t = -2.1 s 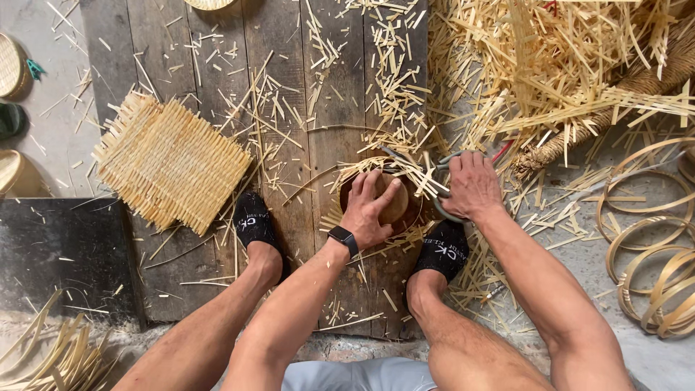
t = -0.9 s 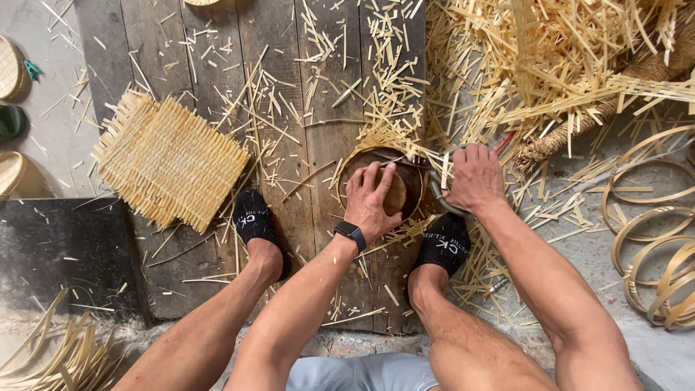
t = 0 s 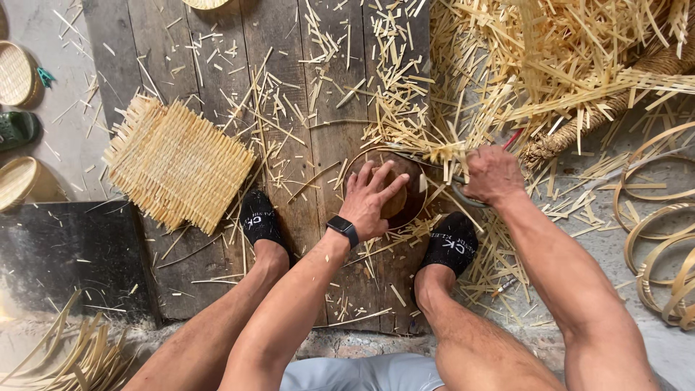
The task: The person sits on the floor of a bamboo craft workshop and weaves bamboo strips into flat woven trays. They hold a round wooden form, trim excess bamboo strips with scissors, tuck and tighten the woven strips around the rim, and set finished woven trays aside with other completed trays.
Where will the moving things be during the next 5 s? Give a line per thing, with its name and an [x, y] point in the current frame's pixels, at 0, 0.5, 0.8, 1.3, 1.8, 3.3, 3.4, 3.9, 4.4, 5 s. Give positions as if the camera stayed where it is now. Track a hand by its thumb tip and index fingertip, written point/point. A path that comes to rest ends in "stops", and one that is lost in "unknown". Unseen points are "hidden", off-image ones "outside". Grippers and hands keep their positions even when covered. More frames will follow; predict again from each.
large metal scissors: [451, 172] [463, 170] [500, 148] stops
round dark wooden form: [389, 190] [389, 194] [392, 189] [395, 200] [391, 194] [403, 173] [404, 171] [454, 195] [438, 195] [382, 171]
round woven bamboo tray: [384, 188] [386, 191] [392, 187] [399, 195] [395, 193] [393, 169] [393, 166] [346, 201] outside outside
left hand: [382, 222]/[408, 174] [383, 222]/[406, 178] [403, 207]/[382, 166] [385, 157]/[380, 154] [355, 180]/[348, 180] [380, 181]/[380, 160] [381, 179]/[380, 160] [322, 202]/[324, 204] [397, 156]/[398, 161] [251, 184]/[233, 168]
right hand: [474, 169]/[478, 160] [467, 176]/[490, 171] [495, 179]/[528, 165] [426, 187]/[431, 184] [426, 198]/[434, 194] [391, 187]/[410, 168] [397, 188]/[413, 168] [480, 202]/[455, 181] [467, 196]/[440, 186] [421, 196]/[416, 195]

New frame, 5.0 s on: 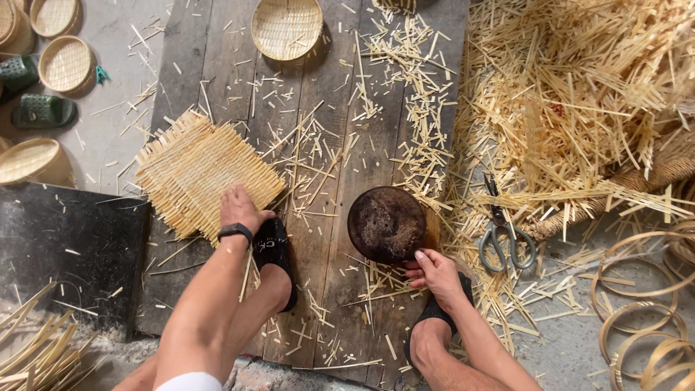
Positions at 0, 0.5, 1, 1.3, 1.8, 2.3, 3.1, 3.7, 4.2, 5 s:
woven bamboo tray mat: [215, 182] [218, 179] [388, 222] [390, 226] [373, 222] [387, 223] stops
thin bamboo hoop: [648, 274] [648, 274] [648, 274] [648, 274] [648, 274] [619, 251] [437, 328] [403, 246] [387, 220] [388, 224]
left hand: [262, 212]/[249, 193] [241, 212]/[237, 202] [366, 264]/[390, 256] [354, 227]/[335, 201] [327, 217]/[310, 202] [297, 189]/[281, 170] [379, 189]/[382, 243] [350, 178]/[358, 193] [339, 182]/[344, 192] [349, 214]/[346, 207]
right hand: [419, 255]/[414, 253] [435, 260]/[426, 259] [440, 254]/[434, 230] [424, 237]/[427, 232] [531, 255]/[536, 257] [579, 253]/[586, 250] [396, 244]/[404, 241] [470, 193]/[447, 205] [443, 217]/[439, 211] [427, 221]/[431, 215]

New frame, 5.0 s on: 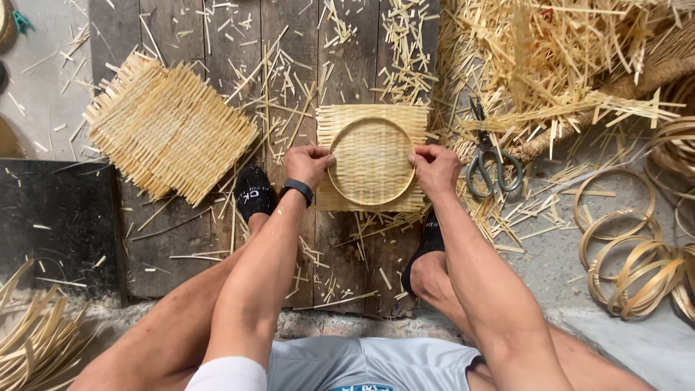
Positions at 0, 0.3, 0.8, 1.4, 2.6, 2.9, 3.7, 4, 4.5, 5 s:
large metal scissors: [488, 150] [488, 150] [488, 150] [488, 150] [488, 150] [488, 150] [477, 168] [461, 198] [451, 193] [449, 175]
woven bamboo tray mat: [371, 159] [371, 159] [371, 155] [368, 149] [374, 154] [396, 131] [391, 149] [388, 146] [394, 153] [396, 154]
thin bamboo hoop: [372, 162] [369, 157] [369, 161] [365, 161] [365, 164] [382, 131] [379, 162] [380, 158] [388, 163] [387, 164]
left hand: [332, 157]/[328, 151] [330, 154]/[325, 144] [330, 154]/[327, 149] [335, 139]/[330, 131] [369, 113]/[364, 118] [376, 131]/[363, 106] [384, 185]/[379, 132] [404, 172]/[370, 125] [413, 178]/[371, 139] [407, 182]/[377, 135]
right hand: [413, 155]/[417, 148] [411, 147]/[414, 142] [406, 146]/[409, 142] [381, 160]/[393, 135] [389, 112]/[390, 126] [539, 148]/[544, 152] [467, 196]/[482, 184] [452, 217]/[469, 204] [444, 212]/[474, 200] [445, 187]/[466, 183]

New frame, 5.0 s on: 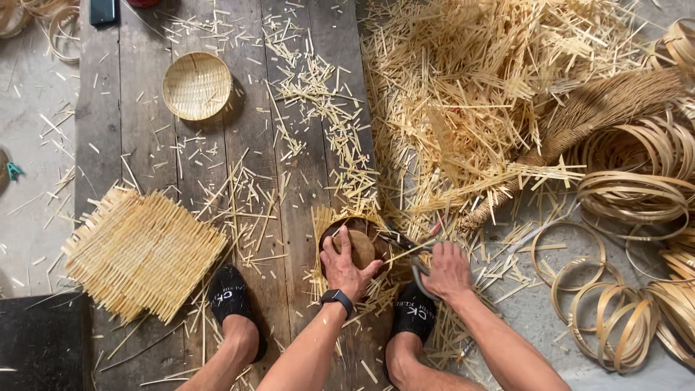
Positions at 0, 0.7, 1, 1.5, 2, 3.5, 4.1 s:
large metal scissors: [413, 252] [414, 247] [410, 246] [411, 244] [404, 244] stops
round dark wooden form: [355, 248] [352, 254] [356, 257] [354, 265] [354, 260] [349, 264] [349, 267]
woven bamboo tray mat: [351, 248] [348, 251] [352, 255] [350, 263] [351, 259] [347, 263] [347, 265]
thin bamboo hoop: [353, 251] [350, 254] [354, 258] [351, 265] [352, 260] [347, 263] [347, 265]
left hand: [378, 263]/[341, 224] [373, 267]/[333, 229] [370, 279]/[353, 232] [355, 294]/[372, 246] [374, 286]/[352, 237] [359, 288]/[357, 243] [344, 300]/[365, 260]
right hand: [416, 261]/[434, 254] [418, 253]/[435, 249] [421, 247]/[431, 248] [423, 243]/[434, 244] [422, 244]/[430, 238] [428, 237]/[425, 242] [418, 251]/[429, 243]

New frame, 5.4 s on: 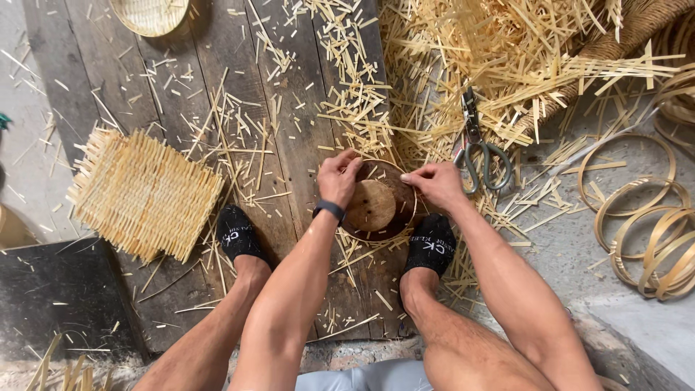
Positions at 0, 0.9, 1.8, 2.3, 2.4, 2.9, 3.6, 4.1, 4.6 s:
round dark wooden form: [375, 201] [370, 187] [384, 198] [439, 194] [438, 194] [369, 179] [367, 174] [367, 174] hidden
woven bamboo tray mat: [375, 200] [371, 187] [372, 183] [337, 182] [304, 58] hidden hidden hidden hidden
square woven bamboo mat: [153, 195] [153, 195] [153, 195] [153, 195] [153, 195] [153, 195] [141, 184] [190, 177] [350, 176]
thin bamboo hoop: [375, 200] [371, 187] [372, 183] [337, 182] [304, 58] hidden hidden hidden hidden
left hand: [358, 162]/[351, 153] [358, 220]/[359, 219] [353, 187]/[359, 178] [305, 197]/[309, 195] [291, 127]/[286, 125] [329, 178]/[324, 168] [196, 204]/[194, 189] [203, 189]/[203, 192] [342, 223]/[346, 212]
right hand: [407, 181]/[412, 180] [404, 205]/[402, 209] [387, 219]/[398, 180] [457, 207]/[443, 183] [457, 207]/[443, 184] [403, 183]/[388, 181] [422, 197]/[417, 197] [421, 196]/[416, 195] [422, 169]/[406, 168]

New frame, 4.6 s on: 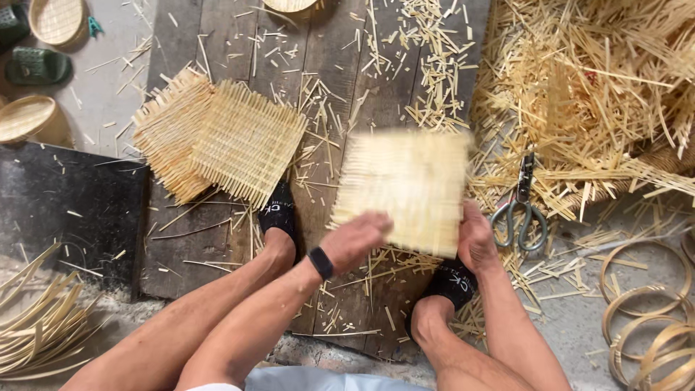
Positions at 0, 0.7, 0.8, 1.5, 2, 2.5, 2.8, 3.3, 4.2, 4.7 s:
square woven bamboo mat: [403, 192] [388, 198] [383, 198] [400, 197] stops
thin bamboo hoop: [646, 278] [646, 278] [646, 278] [677, 250] [472, 279] [439, 308] [428, 263] [409, 218] [398, 197] [397, 192]
left hand: [376, 232]/[383, 223] [351, 196]/[339, 183] [343, 194]/[327, 176] [343, 154]/[339, 137] [433, 206]/[442, 208] [396, 167]/[388, 223] [388, 154]/[395, 191] [381, 158]/[366, 179] [358, 184]/[356, 178] [359, 179]/[356, 172]
right hand: [463, 210]/[447, 205] [432, 207]/[444, 203] [467, 211]/[481, 208] [618, 272]/[619, 267] [498, 251]/[513, 220] [405, 233]/[414, 233] [424, 204]/[426, 194] [480, 174]/[478, 204] [440, 200]/[444, 192] [439, 194]/[443, 188]

